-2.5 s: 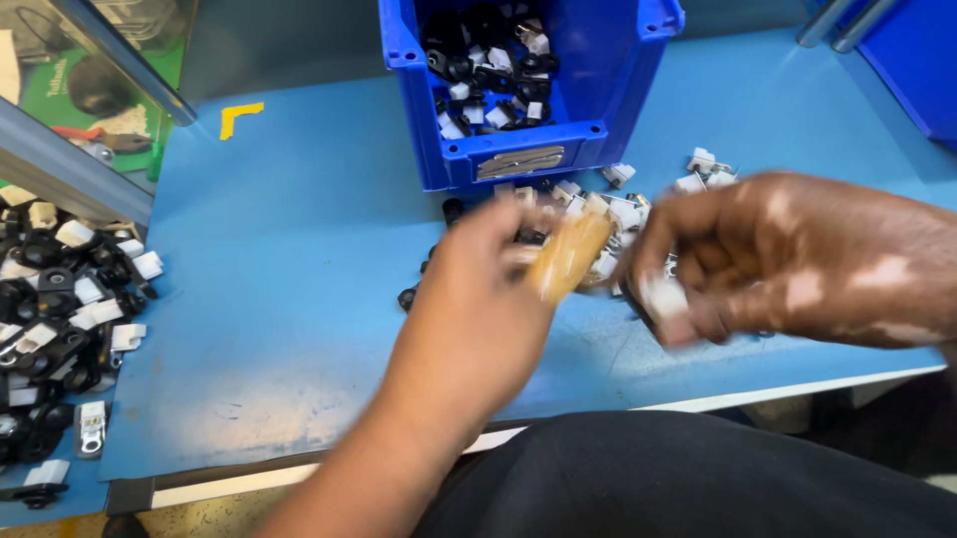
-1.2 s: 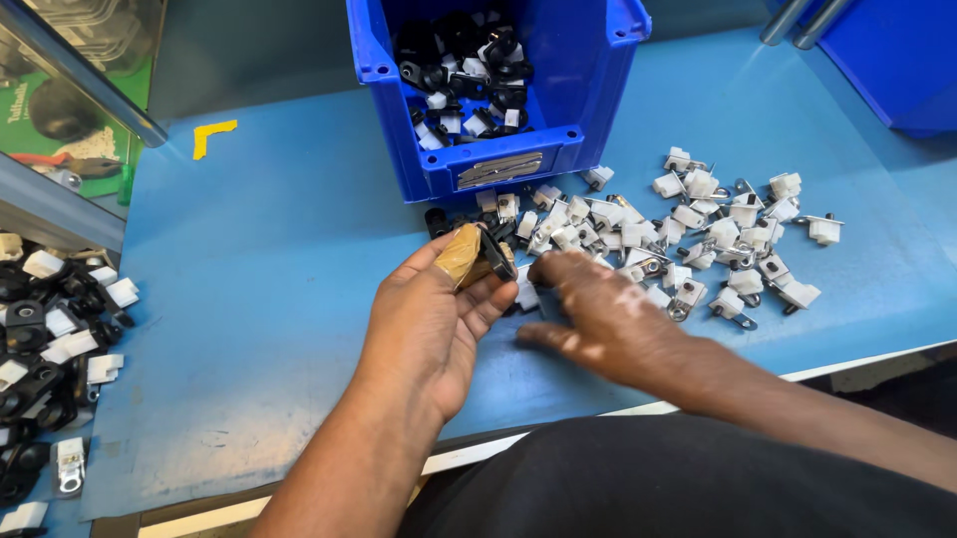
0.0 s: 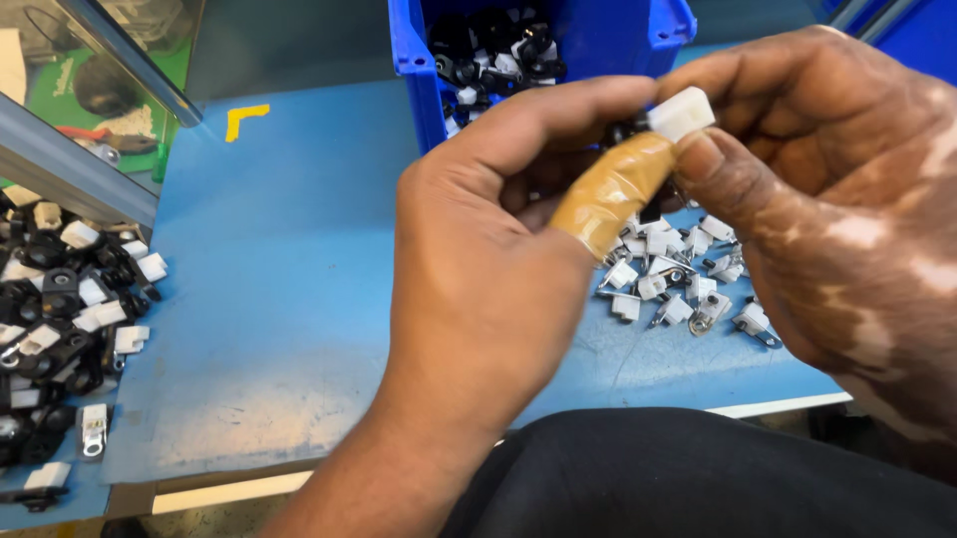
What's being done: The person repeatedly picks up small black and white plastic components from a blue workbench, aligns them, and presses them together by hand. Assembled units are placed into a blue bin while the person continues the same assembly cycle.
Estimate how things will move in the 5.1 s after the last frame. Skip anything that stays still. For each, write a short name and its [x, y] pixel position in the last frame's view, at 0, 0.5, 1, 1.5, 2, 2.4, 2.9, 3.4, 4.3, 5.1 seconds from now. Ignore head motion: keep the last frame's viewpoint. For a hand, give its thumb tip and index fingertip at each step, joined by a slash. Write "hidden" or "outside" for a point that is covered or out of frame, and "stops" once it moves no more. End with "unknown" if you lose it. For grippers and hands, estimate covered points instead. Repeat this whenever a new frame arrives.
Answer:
black rubber cover: [658, 187] [646, 219] [695, 120] [676, 154] [619, 106] [630, 145] [645, 199] hidden hidden hidden
white switch with metal tab: [680, 115] [689, 137] [770, 80] [760, 114] [702, 148] [733, 185] [672, 226] hidden hidden hidden
white switch with metal tab: hidden hidden hidden hidden hidden hidden hidden hidden [657, 397] [614, 272]
left hand: [661, 153]/[656, 73] [634, 148]/[628, 86] [643, 122]/[640, 91] [647, 97]/[636, 69] [635, 146]/[609, 79] [699, 158]/[667, 52] [585, 222]/[608, 161] [485, 350]/[467, 304] [473, 292]/[459, 271] [487, 287]/[475, 257]
right hand: [685, 149]/[679, 103] [679, 184]/[713, 108] [723, 128]/[773, 53] [729, 133]/[755, 80] [664, 181]/[662, 116] [641, 226]/[731, 107] [598, 267]/[654, 168] [626, 318]/[624, 265] [679, 400]/[635, 394] [627, 296]/[621, 263]

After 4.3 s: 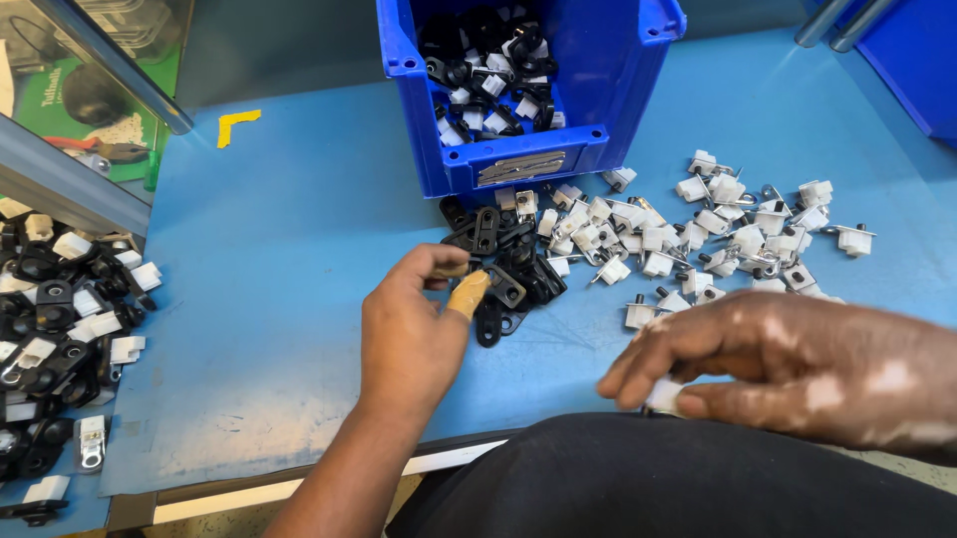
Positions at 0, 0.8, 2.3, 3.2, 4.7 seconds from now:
black rubber cover: [476, 271] [489, 271] [638, 179] [677, 153] [728, 119]
white switch with metal tab: [664, 396] [621, 268] [684, 183] [701, 91] [808, 102]
left hand: [476, 287]/[463, 265] [491, 282]/[479, 251] [583, 162]/[637, 192] [675, 147]/[662, 59] [683, 130]/[665, 75]
right hand: [687, 400]/[642, 392] [635, 293]/[628, 259] [693, 191]/[696, 151] [703, 126]/[684, 72] [756, 174]/[797, 95]

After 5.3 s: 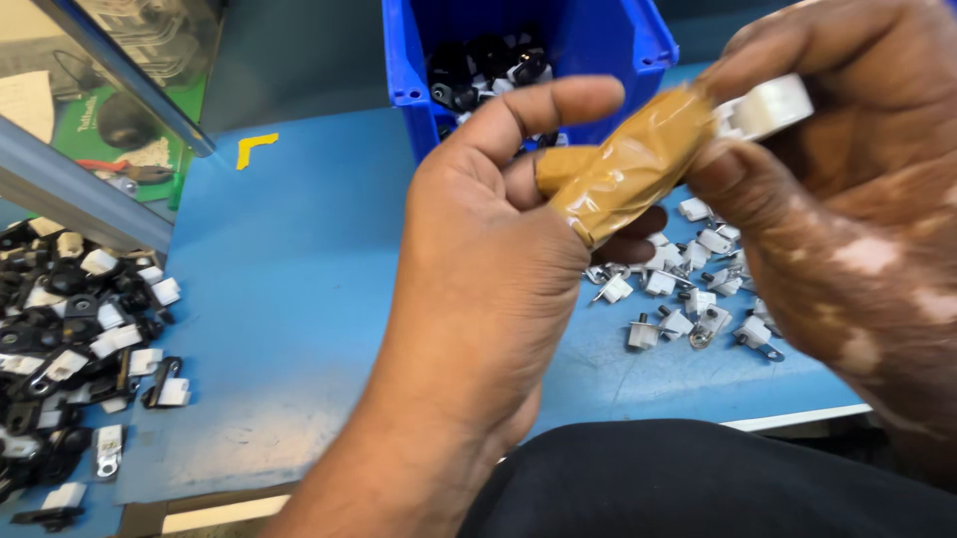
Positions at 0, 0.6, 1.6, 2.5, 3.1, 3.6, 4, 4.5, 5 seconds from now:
white switch with metal tab: [763, 109] [680, 116] [589, 216] hidden hidden hidden hidden hidden hidden
black rubber cover: hidden hidden hidden [511, 325] [616, 285] [660, 232] [644, 237] [667, 271] [675, 183]
white switch with metal tab: hidden hidden hidden [662, 418] [662, 246] [675, 182] [667, 191] [720, 185] [750, 148]
left hand: [616, 180]/[599, 121] [611, 79]/[590, 8] [491, 344]/[467, 329] [512, 340]/[497, 313] [575, 247]/[611, 267] [676, 220]/[659, 144] [599, 238]/[602, 185] [645, 234]/[654, 123] [622, 156]/[626, 104]
right hand: [694, 152]/[729, 67] [639, 153]/[643, 66] [628, 284]/[630, 213] [701, 439]/[656, 420] [679, 279]/[681, 229] [696, 199]/[679, 153] [688, 228]/[691, 159] [691, 234]/[738, 161] [703, 165]/[764, 129]

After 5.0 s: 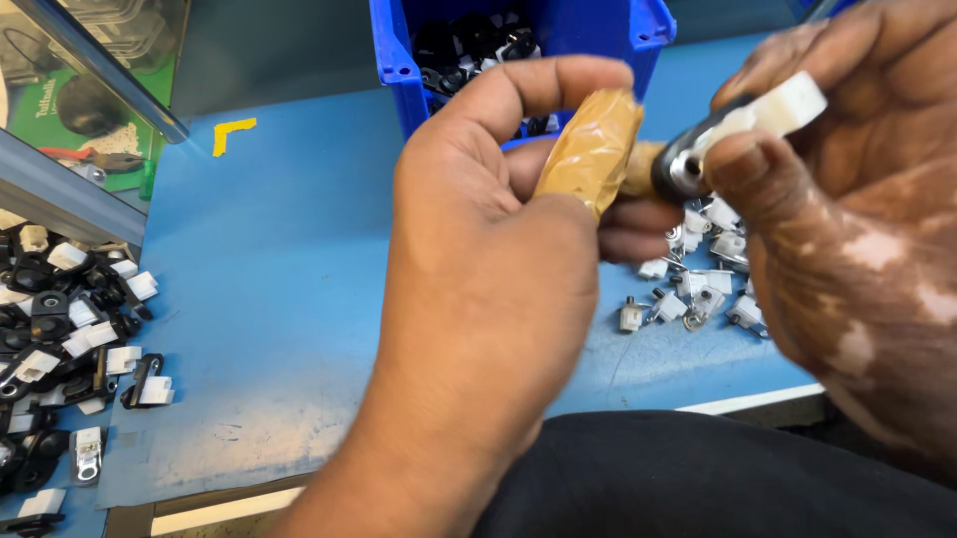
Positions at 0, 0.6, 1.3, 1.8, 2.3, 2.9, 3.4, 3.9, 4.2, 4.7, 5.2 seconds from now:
black rubber cover: [688, 154] [705, 98] [756, 105] [598, 137] hidden hidden hidden hidden hidden hidden hidden
white switch with metal tab: [770, 114] [819, 80] [743, 174] [573, 156] hidden hidden hidden hidden hidden hidden hidden
black rubber cover: hidden hidden hidden hidden [547, 295] [621, 247] [632, 221] [649, 197] [623, 208] [690, 110] [683, 140]
white switch with metal tab: [631, 317] [631, 317] [631, 317] [631, 317] [630, 298] [689, 210] [701, 181] [680, 161] [669, 157] hidden hidden
left hand: [633, 124]/[635, 69] [675, 73]/[669, 8] [697, 149]/[677, 68] [505, 321]/[485, 292] [536, 297]/[537, 279] [577, 226]/[593, 227] [586, 178]/[628, 217] [646, 217]/[641, 168] [579, 213]/[574, 164] [657, 178]/[654, 122] [636, 138]/[637, 98]
right hand: [719, 134]/[784, 94] [745, 76]/[755, 53] [668, 245]/[773, 156] [639, 222]/[640, 176] [631, 319]/[628, 297] [701, 193]/[700, 180] [700, 209]/[707, 148] [677, 190]/[669, 152] [671, 205]/[695, 126] [701, 150]/[765, 71] [748, 132]/[786, 59]

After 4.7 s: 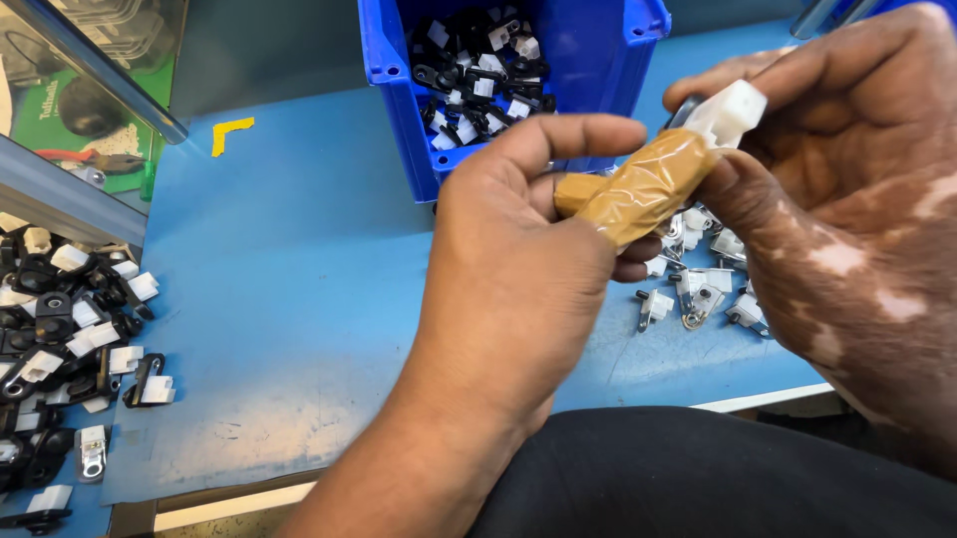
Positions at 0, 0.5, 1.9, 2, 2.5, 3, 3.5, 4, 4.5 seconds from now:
black rubber cover: [683, 120] [678, 149] [709, 143] [712, 142] [651, 326] hidden hidden hidden hidden
white switch with metal tab: [727, 115] [767, 98] [695, 193] [695, 200] [671, 326] hidden hidden hidden hidden
black rubber cover: hidden hidden hidden hidden hidden [524, 307] [586, 239] [661, 209] [657, 243]
white switch with metal tab: hidden hidden hidden hidden hidden [597, 251] [620, 220] [681, 150] [687, 165]
left hand: [652, 186]/[649, 131] [631, 147]/[633, 107] [623, 189]/[618, 109] [636, 185]/[635, 115] [568, 295]/[556, 272] [525, 306]/[521, 289] [545, 232]/[581, 247] [653, 185]/[642, 83] [643, 177]/[650, 78]
right hand: [693, 159]/[757, 81] [740, 141]/[779, 68] [668, 240]/[771, 98] [667, 250]/[777, 119] [656, 333]/[637, 279] [589, 272]/[604, 246] [643, 249]/[637, 213] [676, 177]/[678, 108] [692, 196]/[718, 124]

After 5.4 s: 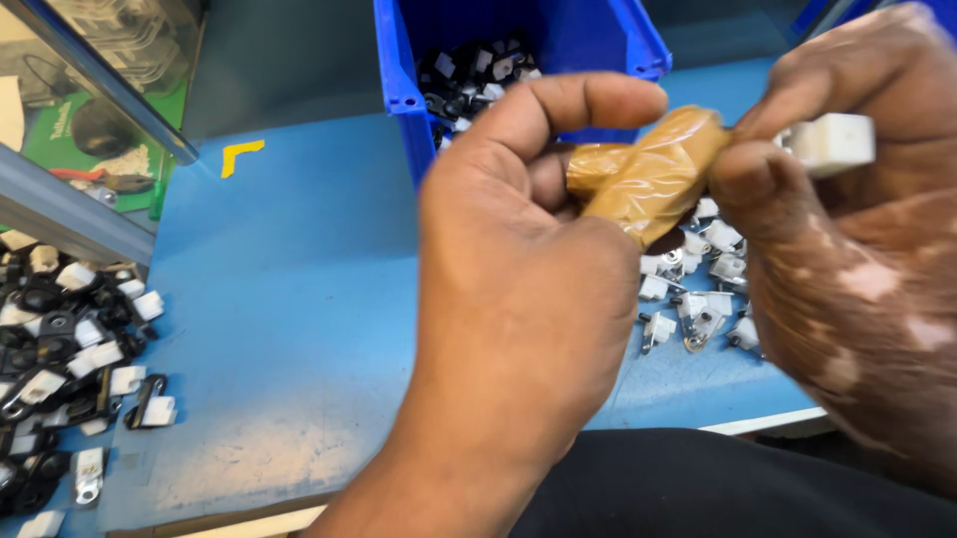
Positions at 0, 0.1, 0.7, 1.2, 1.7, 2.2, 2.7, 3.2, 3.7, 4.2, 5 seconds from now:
black rubber cover: [684, 155] [689, 143] [674, 158] [662, 170] [625, 210] [635, 193] [578, 251] [588, 236] hidden hidden hidden
white switch with metal tab: [827, 143] [801, 134] [661, 206] [658, 217] [637, 253] [645, 234] [587, 290] [605, 261] hidden hidden hidden
black rubber cover: hidden hidden hidden hidden hidden hidden hidden hidden hidden [479, 285] [583, 219]
white switch with metal tab: hidden hidden hidden hidden hidden hidden hidden hidden hidden [610, 277] [626, 224]
left hand: [634, 208]/[622, 122] [621, 205]/[616, 118] [608, 178]/[594, 125] [603, 216]/[594, 157] [572, 240]/[569, 179] [590, 274]/[581, 252] [527, 311]/[556, 279] [553, 287]/[566, 257] [478, 265]/[446, 245] [481, 305]/[457, 284] [554, 206]/[595, 249]
right hand: [721, 148]/[765, 151] [727, 154]/[742, 139] [622, 223]/[654, 138] [637, 276]/[713, 199] [618, 292]/[673, 224] [619, 275]/[669, 205] [571, 331]/[604, 272] [594, 299]/[623, 245] [619, 189]/[631, 162] [616, 283]/[595, 271] [644, 240]/[648, 196]

